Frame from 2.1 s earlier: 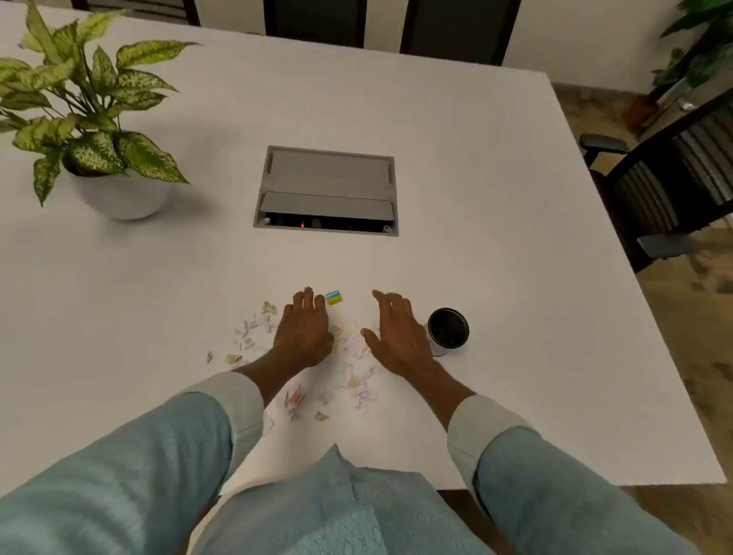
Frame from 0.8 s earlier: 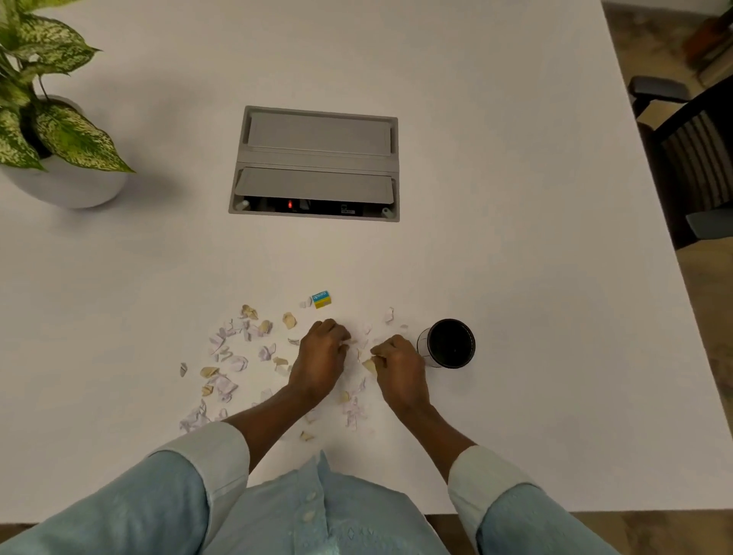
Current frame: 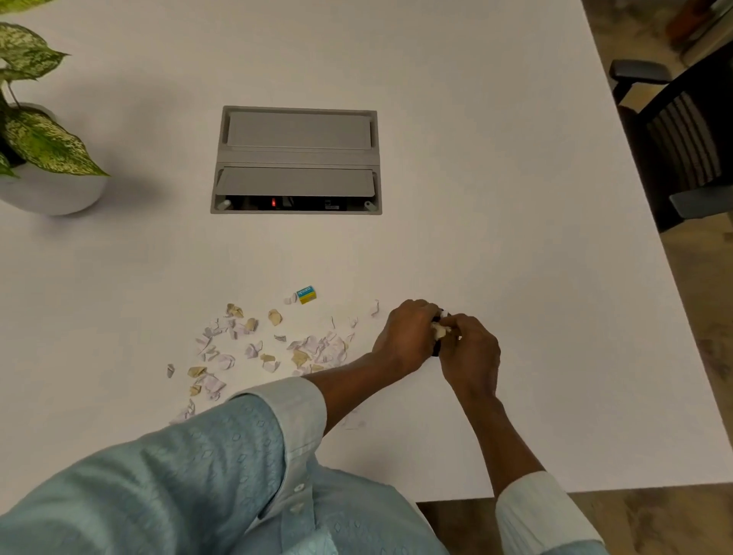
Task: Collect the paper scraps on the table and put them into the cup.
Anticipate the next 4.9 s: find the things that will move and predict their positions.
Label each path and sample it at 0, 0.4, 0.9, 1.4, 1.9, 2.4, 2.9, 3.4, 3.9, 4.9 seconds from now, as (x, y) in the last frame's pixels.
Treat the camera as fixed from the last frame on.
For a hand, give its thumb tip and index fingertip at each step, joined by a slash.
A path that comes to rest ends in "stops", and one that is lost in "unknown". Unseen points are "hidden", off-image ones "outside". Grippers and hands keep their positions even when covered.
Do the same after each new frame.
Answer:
bunch of white paper scraps: (315, 351) (315, 351) (323, 347) (330, 343) (376, 328) (437, 331) hidden hidden hidden hidden
bunch of white paper scraps: hidden hidden (350, 379) (346, 380) (412, 350) (450, 333) hidden hidden hidden hidden
few small white paper scraps: (374, 308) (374, 308) (374, 308) (374, 308) (374, 308) (374, 308) (374, 308) (365, 317) (356, 326) (440, 328)
left hand: (433, 335)/(436, 322) (378, 340)/(384, 332) (336, 373)/(321, 329) (327, 362)/(334, 347) (376, 332)/(377, 328) (425, 338)/(436, 317) (365, 354)/(356, 322) (367, 378)/(346, 323) (342, 353)/(343, 352) (414, 322)/(418, 323)
right hand: (452, 337)/(443, 326) (416, 353)/(408, 342) (340, 398)/(371, 361) (343, 387)/(343, 369) (409, 355)/(407, 349) (451, 335)/(445, 322) (411, 341)/(400, 324) (370, 346)/(370, 300) (364, 358)/(355, 329) (444, 333)/(439, 325)

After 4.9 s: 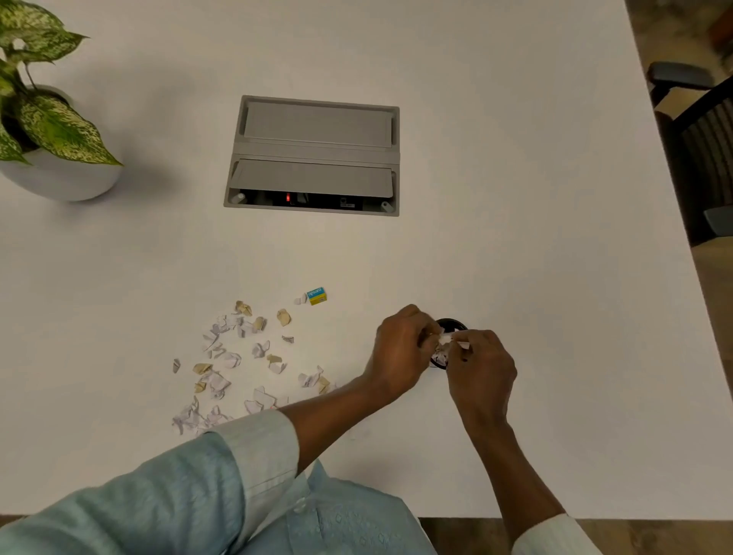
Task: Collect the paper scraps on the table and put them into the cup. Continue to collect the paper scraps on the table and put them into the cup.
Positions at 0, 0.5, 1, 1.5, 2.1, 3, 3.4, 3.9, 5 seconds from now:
small bunch of white paper scraps: hidden hidden (349, 421) (349, 421) (349, 421) (349, 421) (349, 421) (349, 421) (363, 410)
left hand: (428, 335)/(433, 336) (384, 337)/(388, 328) (344, 384)/(343, 324) (343, 384)/(341, 324) (342, 381)/(342, 324) (344, 381)/(342, 326) (340, 384)/(341, 354) (330, 452)/(329, 382) (332, 407)/(339, 406)
right hand: (459, 347)/(455, 339) (442, 351)/(432, 342) (386, 382)/(384, 336) (391, 387)/(395, 353) (388, 377)/(386, 362) (417, 369)/(413, 362) (461, 349)/(452, 342) (352, 438)/(370, 403) (359, 410)/(360, 412)

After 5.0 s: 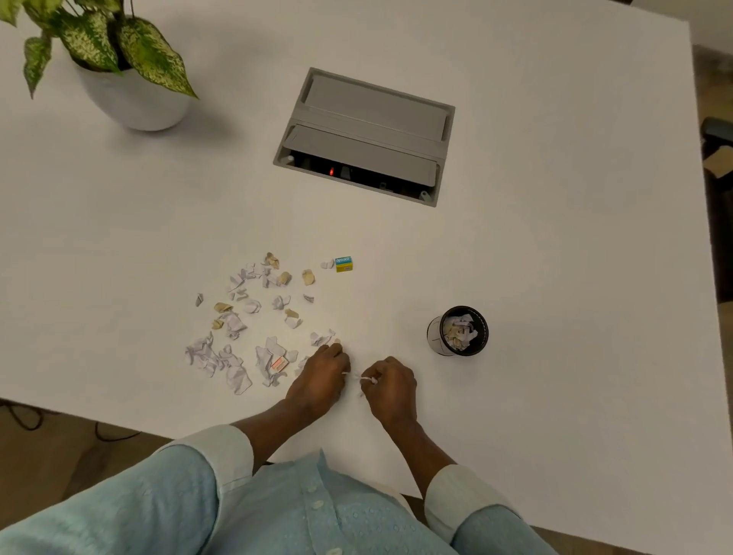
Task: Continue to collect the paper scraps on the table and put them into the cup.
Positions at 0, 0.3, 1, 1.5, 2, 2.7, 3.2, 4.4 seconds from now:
small bunch of white paper scraps: (368, 379) (418, 362) (488, 327) hidden hidden hidden hidden hidden
small bunch of white paper scraps: (346, 373) (387, 350) (478, 319) hidden hidden hidden hidden hidden
bunch of white and orange paper scraps: (275, 360) (275, 360) (275, 360) (275, 360) (275, 360) (290, 363) (310, 354) (471, 328)
bunch of white and tan paper scraps: (323, 339) (323, 339) (323, 339) (323, 339) (323, 339) (309, 362) (356, 356) (484, 334)
left hand: (339, 368)/(345, 370) (389, 351)/(390, 354) (466, 343)/(474, 311) (357, 360)/(356, 351) (308, 404)/(264, 340) (292, 370)/(296, 362) (313, 357)/(314, 353) (468, 324)/(470, 314)
right hand: (364, 377)/(365, 379) (413, 363)/(417, 363) (486, 330)/(487, 319) (397, 365)/(390, 357) (321, 396)/(341, 336) (305, 365)/(308, 356) (350, 362)/(356, 358) (503, 344)/(491, 325)

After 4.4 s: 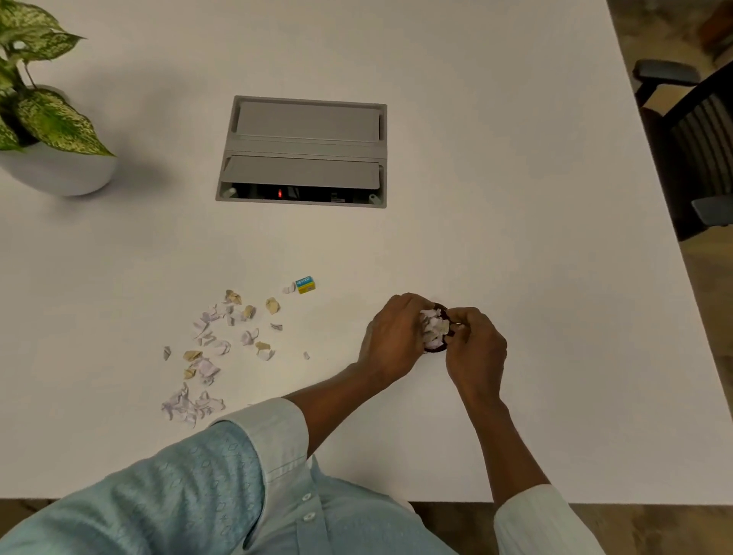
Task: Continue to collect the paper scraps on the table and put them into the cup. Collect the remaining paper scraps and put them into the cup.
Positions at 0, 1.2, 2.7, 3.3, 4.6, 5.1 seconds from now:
bunch of crumpled white paper scraps: (191, 405) (191, 405) (191, 405) (191, 405) (243, 396) (269, 380)
bunch of white and tan paper scraps: (258, 343) (258, 343) (258, 343) (258, 343) (262, 351) (306, 364)
left hand: (425, 324)/(429, 311) (347, 400)/(338, 323) (345, 394)/(337, 322) (264, 404)/(247, 388) (235, 412)/(241, 402) (255, 381)/(258, 381)
right hand: (468, 333)/(452, 317) (455, 295)/(458, 303) (440, 326)/(434, 321) (320, 386)/(317, 378) (256, 357)/(253, 356) (297, 371)/(294, 365)

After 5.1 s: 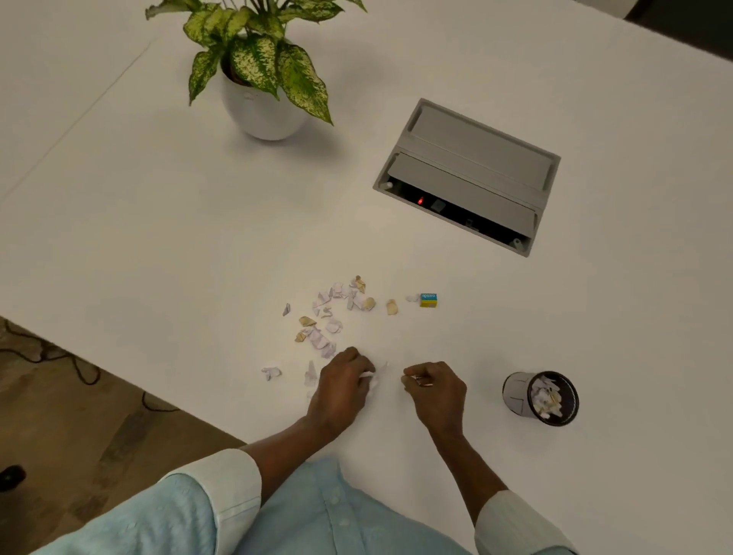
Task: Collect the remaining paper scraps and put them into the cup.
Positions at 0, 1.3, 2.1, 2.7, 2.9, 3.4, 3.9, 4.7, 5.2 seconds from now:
bunch of crumpled white paper scraps: (368, 375) (563, 400) hidden hidden hidden hidden hidden hidden hidden
bunch of white and tan paper scraps: (412, 378) (585, 413) hidden hidden hidden hidden hidden hidden hidden
small white paper scrap: hidden (467, 374) (467, 374) (467, 374) (467, 374) (467, 374) (461, 370) (493, 407) (557, 389)
left hand: (367, 374)/(370, 376) (563, 396)/(577, 392) (421, 432)/(430, 350) (418, 431)/(428, 351) (416, 431)/(428, 351) (414, 428)/(426, 352) (413, 426)/(425, 352) (419, 428)/(426, 350) (413, 416)/(429, 352)
right hand: (405, 382)/(406, 376) (595, 422)/(593, 403) (531, 403)/(538, 387) (502, 430)/(497, 413) (481, 430)/(486, 395) (471, 411)/(477, 375) (468, 409)/(463, 392) (506, 420)/(501, 412) (580, 411)/(572, 398)

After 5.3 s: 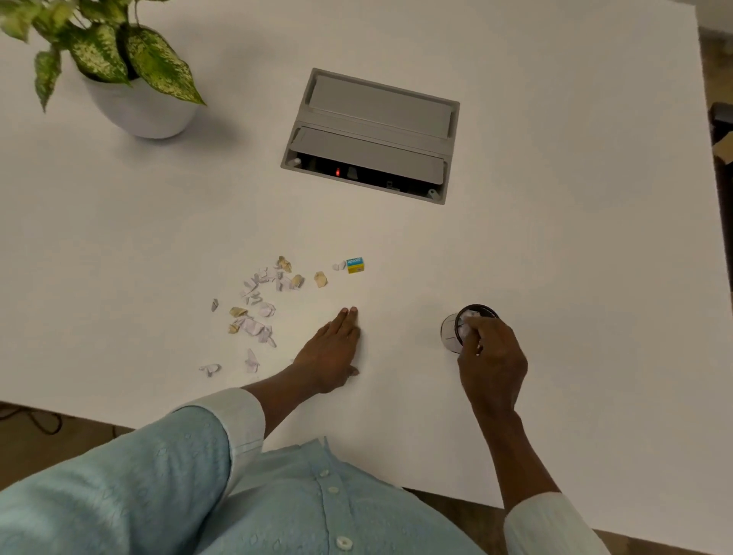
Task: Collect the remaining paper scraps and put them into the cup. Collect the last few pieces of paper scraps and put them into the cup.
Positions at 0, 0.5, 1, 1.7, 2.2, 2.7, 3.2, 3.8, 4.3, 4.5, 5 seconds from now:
bunch of white and tan paper scraps: (238, 319) (238, 319) (238, 319) (242, 333) (264, 336) (377, 328) (484, 324) hidden hidden hidden hidden
bunch of white paper scraps: (265, 334) (265, 334) (265, 334) (265, 331) (308, 333) (412, 343) (495, 330) hidden hidden hidden hidden
left hand: (356, 368)/(356, 321) (277, 381)/(235, 341) (262, 383)/(216, 340) (237, 336)/(239, 329) (260, 338)/(260, 337) (384, 329)/(381, 326) (482, 329)/(485, 321) (423, 343)/(415, 320) (376, 394)/(369, 323) (367, 378)/(366, 323) (312, 336)/(303, 313)
right hand: (481, 330)/(471, 325) (313, 375)/(314, 354) (276, 364)/(275, 316) (256, 332)/(258, 329) (311, 342)/(310, 336) (407, 349)/(413, 348) (498, 338)/(498, 335) (484, 347)/(484, 323) (447, 340)/(464, 321) (457, 338)/(467, 330) (370, 322)/(382, 305)

